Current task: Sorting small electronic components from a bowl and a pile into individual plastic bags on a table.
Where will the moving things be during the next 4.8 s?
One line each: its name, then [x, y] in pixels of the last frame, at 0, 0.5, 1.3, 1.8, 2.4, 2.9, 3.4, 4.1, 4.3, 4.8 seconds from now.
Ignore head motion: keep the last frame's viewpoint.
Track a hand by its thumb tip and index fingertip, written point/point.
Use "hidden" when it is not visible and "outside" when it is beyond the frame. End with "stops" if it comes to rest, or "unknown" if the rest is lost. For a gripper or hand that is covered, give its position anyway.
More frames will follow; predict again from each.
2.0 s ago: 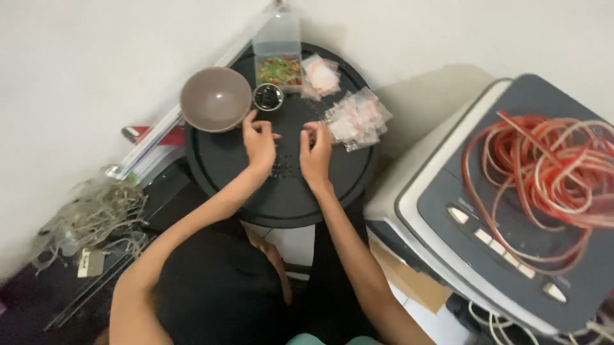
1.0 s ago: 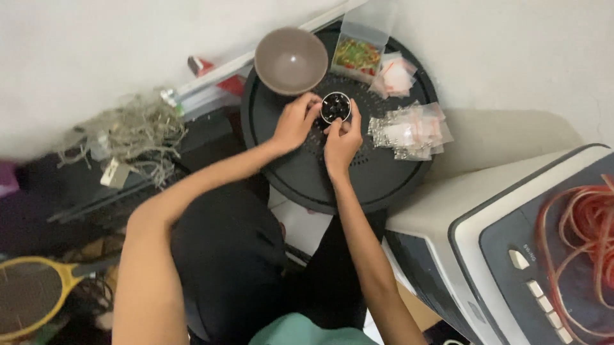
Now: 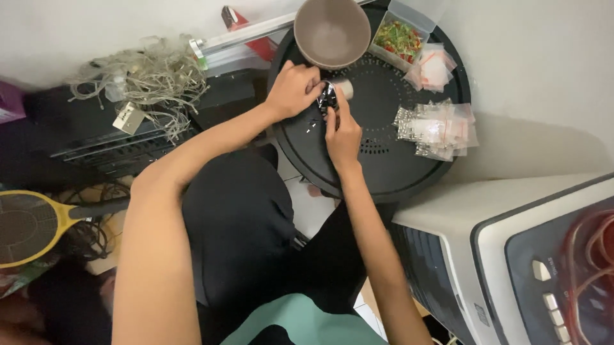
small metal cup of black components: [335, 93] [334, 92] [339, 96] [376, 75] [378, 66] stops
left hand: [322, 83]/[312, 89] [316, 86]/[309, 90] [328, 88]/[314, 96] [352, 94]/[371, 79] [341, 100]/[346, 101] [316, 106]/[316, 105] [320, 107]/[322, 103] [331, 99]/[336, 102] [346, 106]/[354, 104] [365, 94]/[372, 91]
right hand: [331, 111]/[337, 89] [326, 112]/[331, 92] [352, 105]/[353, 89] [385, 84]/[389, 77] [355, 107]/[361, 104] [312, 124]/[312, 117] [318, 114]/[321, 111] [342, 108]/[344, 103] [364, 108]/[368, 104] [372, 112]/[376, 108]

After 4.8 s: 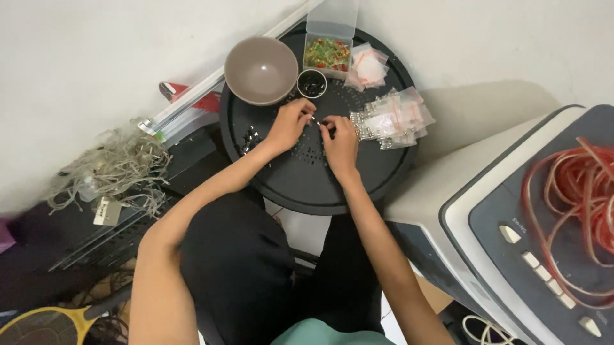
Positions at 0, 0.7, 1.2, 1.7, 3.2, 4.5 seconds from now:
left hand: [310, 113]/[315, 109] [313, 128]/[316, 120] [317, 133]/[324, 117] [313, 133]/[319, 116] [311, 140]/[322, 119] [312, 141]/[322, 123]

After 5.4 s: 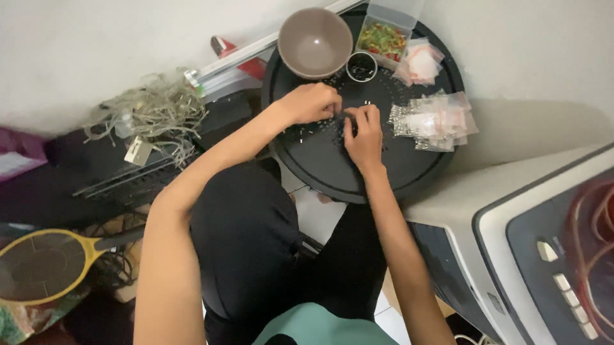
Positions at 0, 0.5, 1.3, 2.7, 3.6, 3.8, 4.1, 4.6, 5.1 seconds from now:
left hand: [332, 112]/[335, 111] [306, 117]/[311, 105] [325, 109]/[323, 104] [358, 111]/[353, 103] [357, 108]/[363, 100] [357, 107]/[362, 99] [356, 104]/[357, 98] stops
right hand: [350, 116]/[348, 114] [306, 136]/[304, 134] [326, 126]/[327, 125] [375, 113]/[379, 108] [376, 111]/[377, 106] [374, 111]/[375, 107] [372, 113]/[374, 106] [374, 111]/[376, 103] [376, 113]/[369, 101]

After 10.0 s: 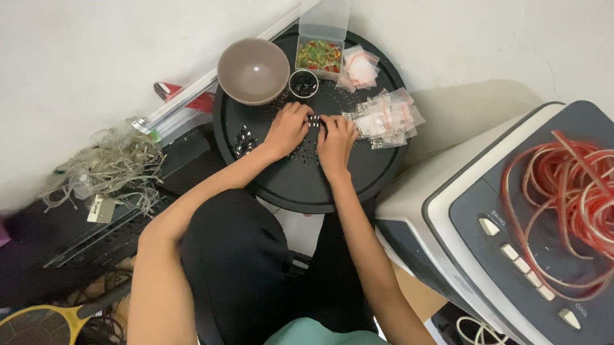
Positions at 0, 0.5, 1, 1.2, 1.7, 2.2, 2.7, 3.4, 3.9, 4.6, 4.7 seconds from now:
left hand: [305, 122]/[310, 115] [306, 123]/[311, 115] [305, 123]/[311, 115] [299, 119]/[305, 113] [277, 134]/[278, 133] [253, 140]/[253, 135] [247, 127]/[250, 129] [244, 127]/[247, 131] [246, 125]/[251, 128] [306, 133]/[313, 128] [306, 134]/[315, 129]
right hand: [323, 126]/[321, 118] [323, 126]/[320, 120] [324, 127]/[321, 118] [324, 126]/[321, 118] [282, 147]/[282, 149] [265, 161]/[262, 161] [265, 160]/[263, 160] [266, 159]/[266, 160] [268, 157]/[267, 156] [329, 129]/[329, 126] [327, 130]/[328, 127]

